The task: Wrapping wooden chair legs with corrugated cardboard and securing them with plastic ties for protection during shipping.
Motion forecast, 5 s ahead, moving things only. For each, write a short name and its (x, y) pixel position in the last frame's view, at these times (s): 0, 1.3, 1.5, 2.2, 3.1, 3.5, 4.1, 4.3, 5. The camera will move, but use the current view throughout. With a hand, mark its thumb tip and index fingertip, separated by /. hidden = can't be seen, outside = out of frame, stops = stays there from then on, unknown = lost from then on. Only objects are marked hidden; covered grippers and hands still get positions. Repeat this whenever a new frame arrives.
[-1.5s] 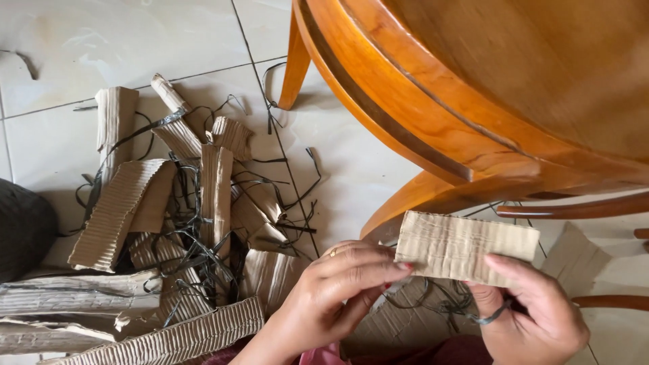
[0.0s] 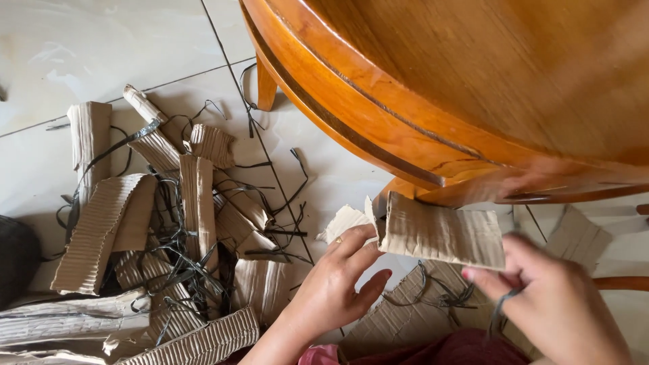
long corrugated cardboard strip: (431, 233) (408, 215) (408, 215) (408, 215) (408, 215) (408, 215) (329, 219) (335, 204) (323, 321)
black plastic tie: (499, 309) outside outside outside hidden outside (397, 283) (377, 256) (357, 276)
left hand: (383, 279)/(391, 247) outside outside outside outside outside (305, 304)/(311, 285) (290, 273)/(292, 245) outside/(321, 312)
right hand: (477, 279)/(509, 283) outside outside unknown

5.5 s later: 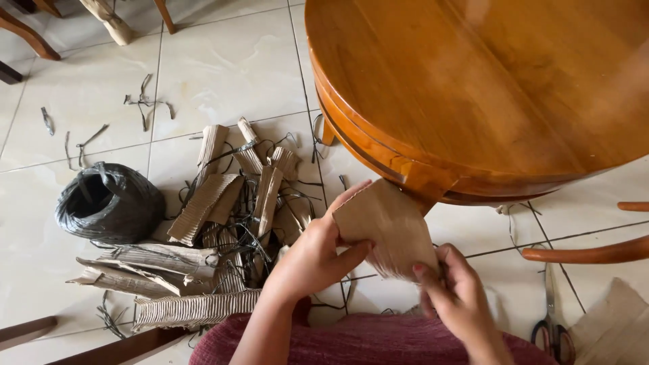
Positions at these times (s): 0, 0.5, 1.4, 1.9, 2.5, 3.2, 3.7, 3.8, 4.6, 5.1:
long corrugated cardboard strip: (387, 231) (403, 251) (395, 217) (394, 206) (401, 208) (403, 215) (404, 217) (404, 214) (401, 203) (404, 202)
black plastic tie: (442, 279) (454, 254) (451, 217) (424, 217) (431, 216) (363, 186) (357, 192) (353, 203) (384, 232) (399, 219)
left hand: (364, 253)/(371, 188) (384, 259)/(393, 207) (390, 199)/(377, 188) (405, 222)/(413, 209) (410, 215)/(391, 209) (390, 191)/(401, 178) (394, 196)/(388, 189) (395, 199)/(387, 191) (395, 222)/(394, 215) (414, 225)/(410, 213)
right hand: (417, 272)/(420, 272) (423, 259)/(438, 254) (437, 209)/(450, 209) (436, 216)/(437, 208) (433, 215)/(433, 213) (409, 225)/(418, 200) (413, 220)/(427, 193) (410, 220)/(433, 189) (411, 221)/(425, 215) (423, 219)/(430, 222)

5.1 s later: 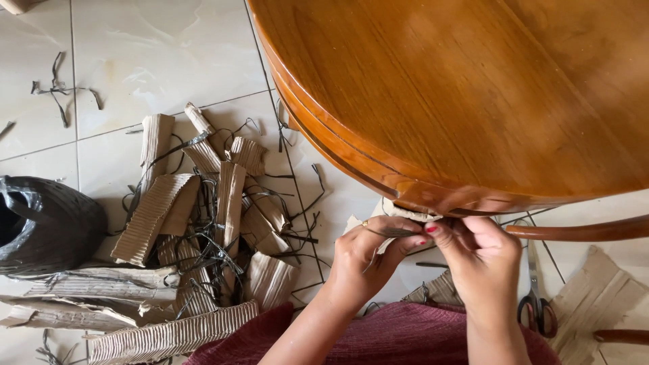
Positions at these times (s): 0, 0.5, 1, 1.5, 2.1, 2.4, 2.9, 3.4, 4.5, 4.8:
black plastic tie: (401, 233) (437, 233) (434, 244) (445, 245) (419, 253) (425, 249) (423, 237) (451, 237) (421, 226) (418, 227)
left hand: (421, 243)/(415, 229) (424, 237)/(417, 233) (402, 246)/(398, 236) (423, 253)/(433, 240) (421, 249)/(426, 244) (416, 248)/(422, 243) (423, 258)/(424, 260) (415, 252)/(413, 256) (396, 240)/(376, 246) (409, 245)/(398, 245)
right hand: (429, 228)/(436, 230) (445, 268)/(440, 250) (410, 303)/(404, 285) (403, 313)/(401, 282) (440, 260)/(440, 243) (440, 264)/(442, 259) (439, 248)/(431, 232) (422, 261)/(436, 241) (471, 229)/(457, 244) (452, 216)/(441, 223)

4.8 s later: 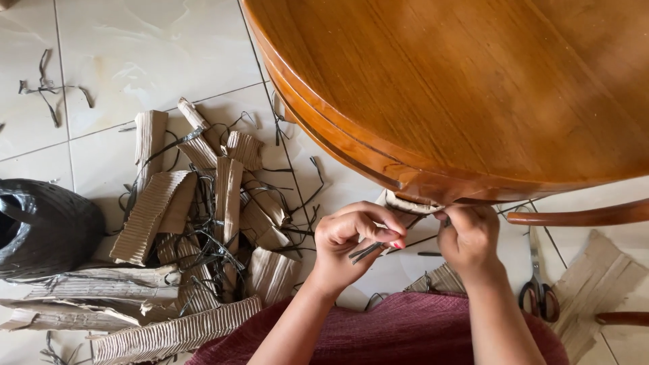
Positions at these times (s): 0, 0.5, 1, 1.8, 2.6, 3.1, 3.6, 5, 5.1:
black plastic tie: (416, 220) (424, 214) (430, 222) (435, 231) (440, 240) (428, 234) (432, 209) (425, 221) (426, 220)
left hand: (406, 239)/(395, 239) (408, 221)/(417, 232) (427, 231)/(403, 214) (422, 228)/(416, 212) (425, 230)/(430, 219) (418, 229)/(419, 222) (419, 223)/(407, 209) (411, 234)/(382, 217) (414, 235)/(380, 216)
right hand: (450, 207)/(440, 214) (439, 203)/(428, 211) (469, 245)/(447, 227) (455, 240)/(449, 242) (437, 305)/(463, 251) (431, 230)/(439, 224) (440, 218)/(439, 221) (434, 242)/(430, 228) (432, 241)/(428, 228)

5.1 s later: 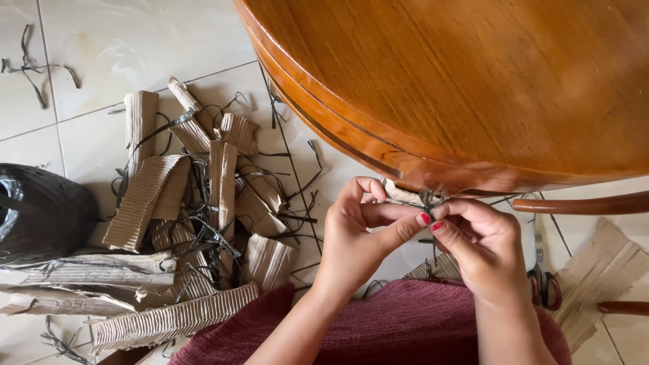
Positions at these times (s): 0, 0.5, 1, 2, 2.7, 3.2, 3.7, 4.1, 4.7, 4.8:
black plastic tie: hidden hidden hidden hidden (360, 231) (415, 275) (476, 250) (354, 197) (354, 221) (356, 224)
left hand: (416, 223)/(380, 203) (418, 228)/(381, 202) (424, 237)/(387, 231) (399, 213)/(361, 223) (385, 360)/(373, 327) (375, 337)/(365, 328) (376, 225)/(364, 206) (366, 202)/(360, 179) (375, 216)/(372, 206) (377, 221)/(373, 211)
right hand: (434, 229)/(430, 215) (430, 230)/(434, 218) (442, 231)/(441, 220) (449, 190)/(446, 208) (331, 249)/(342, 240) (417, 273)/(425, 276) (463, 198)/(462, 190) (421, 169)/(419, 171) (424, 208)/(431, 225) (427, 217)/(435, 236)

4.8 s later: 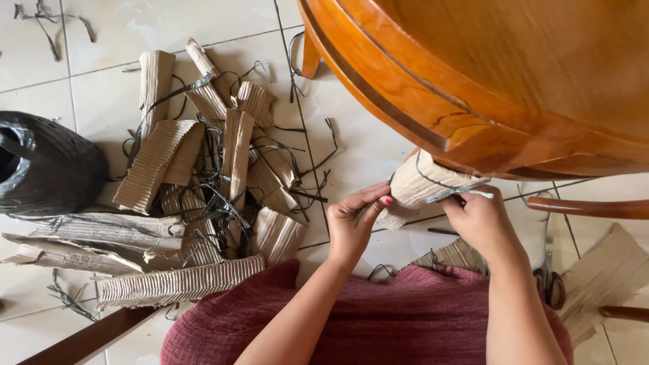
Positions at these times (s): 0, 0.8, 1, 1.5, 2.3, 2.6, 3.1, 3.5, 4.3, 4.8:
black plastic tie: (370, 200) (398, 215) (399, 217) (402, 232) (418, 229) (407, 211) (411, 218) (386, 212) (392, 200) (393, 201)
left hand: (394, 197)/(390, 187) (404, 207)/(410, 210) (402, 208)/(411, 210) (409, 230)/(414, 235) (397, 217)/(404, 205) (405, 209)/(402, 203) (402, 229)/(411, 217) (405, 218)/(405, 214) (389, 191)/(378, 196) (376, 204)/(369, 178)
right hand: (440, 199)/(447, 218) (428, 194)/(440, 223) (425, 203)/(425, 212) (400, 227)/(405, 222) (404, 214)/(415, 232) (391, 234)/(411, 241) (384, 242)/(391, 240) (414, 224)/(415, 215) (419, 220)/(405, 209) (415, 232)/(402, 218)

